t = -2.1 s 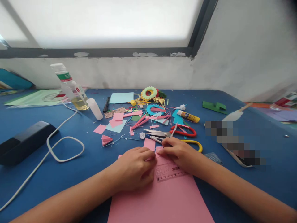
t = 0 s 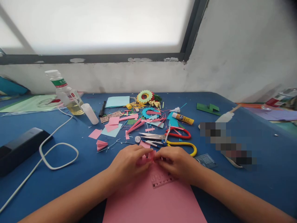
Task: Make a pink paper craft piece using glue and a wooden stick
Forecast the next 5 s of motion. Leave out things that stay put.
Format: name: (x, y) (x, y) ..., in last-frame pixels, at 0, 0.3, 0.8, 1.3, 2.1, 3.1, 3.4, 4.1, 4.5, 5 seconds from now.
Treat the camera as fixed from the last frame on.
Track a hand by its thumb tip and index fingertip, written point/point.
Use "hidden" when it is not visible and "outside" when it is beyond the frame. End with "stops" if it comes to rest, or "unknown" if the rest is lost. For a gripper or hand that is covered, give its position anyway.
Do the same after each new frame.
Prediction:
small folded pink paper: (152, 156) (152, 160) (154, 163) (152, 161) (150, 164) (149, 163) (149, 163) (151, 163) (149, 161) (148, 160)
left hand: (149, 161)/(152, 154) (151, 160)/(151, 159) (146, 160)/(149, 161) (149, 163)/(147, 160) (146, 162)/(147, 164) (142, 168)/(143, 168) (143, 167)/(142, 168) (142, 167)/(136, 173) (148, 164)/(141, 171) (141, 171)/(148, 171)
right hand: (158, 159)/(154, 162) (158, 161)/(155, 164) (159, 160)/(150, 159) (155, 157)/(145, 149) (157, 165)/(148, 164) (159, 168)/(151, 167) (160, 164)/(153, 167) (163, 158)/(157, 161) (153, 162)/(150, 166) (150, 156)/(150, 159)

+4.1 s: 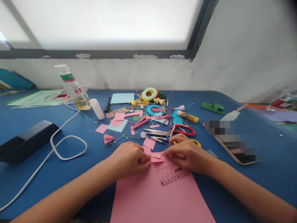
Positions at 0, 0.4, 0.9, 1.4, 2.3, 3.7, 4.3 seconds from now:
small folded pink paper: (157, 157) (155, 155) (154, 154) (155, 155) (154, 153) (156, 151) (155, 151)
left hand: (149, 161)/(142, 166) (154, 158)/(147, 164) (148, 164)/(154, 165) (147, 167)/(156, 164) (148, 165)/(154, 161) (149, 166)/(154, 164) (154, 157)/(157, 148)
right hand: (169, 153)/(162, 155) (159, 156)/(156, 160) (156, 150)/(156, 153) (155, 152)/(157, 154) (155, 150)/(158, 153) (158, 151)/(157, 148) (160, 149)/(155, 152)

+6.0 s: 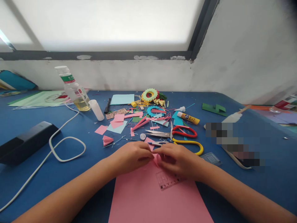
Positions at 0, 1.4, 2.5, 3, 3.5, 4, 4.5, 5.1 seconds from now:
left hand: (151, 158)/(152, 162) (152, 158)/(156, 161) (150, 158)/(156, 141) (153, 160)/(156, 143) (154, 160)/(156, 158) stops
right hand: (161, 161)/(152, 155) (163, 158)/(157, 162) (160, 157)/(153, 154) (160, 158)/(153, 152) (158, 157)/(154, 155) (158, 157)/(153, 154) (157, 159)/(153, 156) (158, 158)/(155, 160)

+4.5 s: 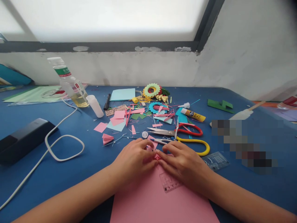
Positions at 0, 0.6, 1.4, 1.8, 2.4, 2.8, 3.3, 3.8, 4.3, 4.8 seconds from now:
small folded pink paper: (157, 157) (157, 156) (159, 149) (160, 148) (161, 150) (162, 149) (162, 151) (163, 151) (165, 154) (167, 157)
left hand: (158, 159)/(156, 161) (155, 158)/(157, 159) (157, 151)/(159, 149) (158, 150)/(162, 148) (164, 155)/(162, 148) (161, 152)/(160, 147) (162, 153)/(160, 151) (166, 155)/(164, 152) (167, 156)/(167, 159) (169, 161)/(168, 162)
right hand: (160, 159)/(156, 155) (161, 158)/(157, 160) (163, 153)/(157, 149) (165, 149)/(160, 149) (163, 149)/(163, 149) (161, 155)/(155, 147) (166, 152)/(165, 152) (171, 154)/(165, 152) (171, 155)/(166, 155) (170, 155)/(169, 157)

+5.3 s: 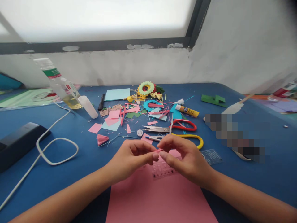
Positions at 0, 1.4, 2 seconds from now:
right hand: (161, 152)/(160, 152) (158, 154)/(156, 155) (162, 153)/(161, 158)

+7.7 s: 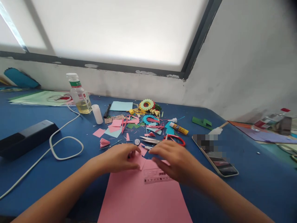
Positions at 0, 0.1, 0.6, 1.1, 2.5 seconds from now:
small pink paper square: (139, 162) (139, 161) (143, 158) (149, 147) (150, 151)
left hand: (138, 166)/(140, 157) (140, 170)/(141, 157) (140, 157)/(141, 160) (147, 153)/(145, 148) (150, 151)/(150, 150)
right hand: (148, 162)/(146, 158) (147, 165)/(145, 162) (148, 161)/(144, 159) (154, 153)/(151, 151) (153, 153)/(153, 156)

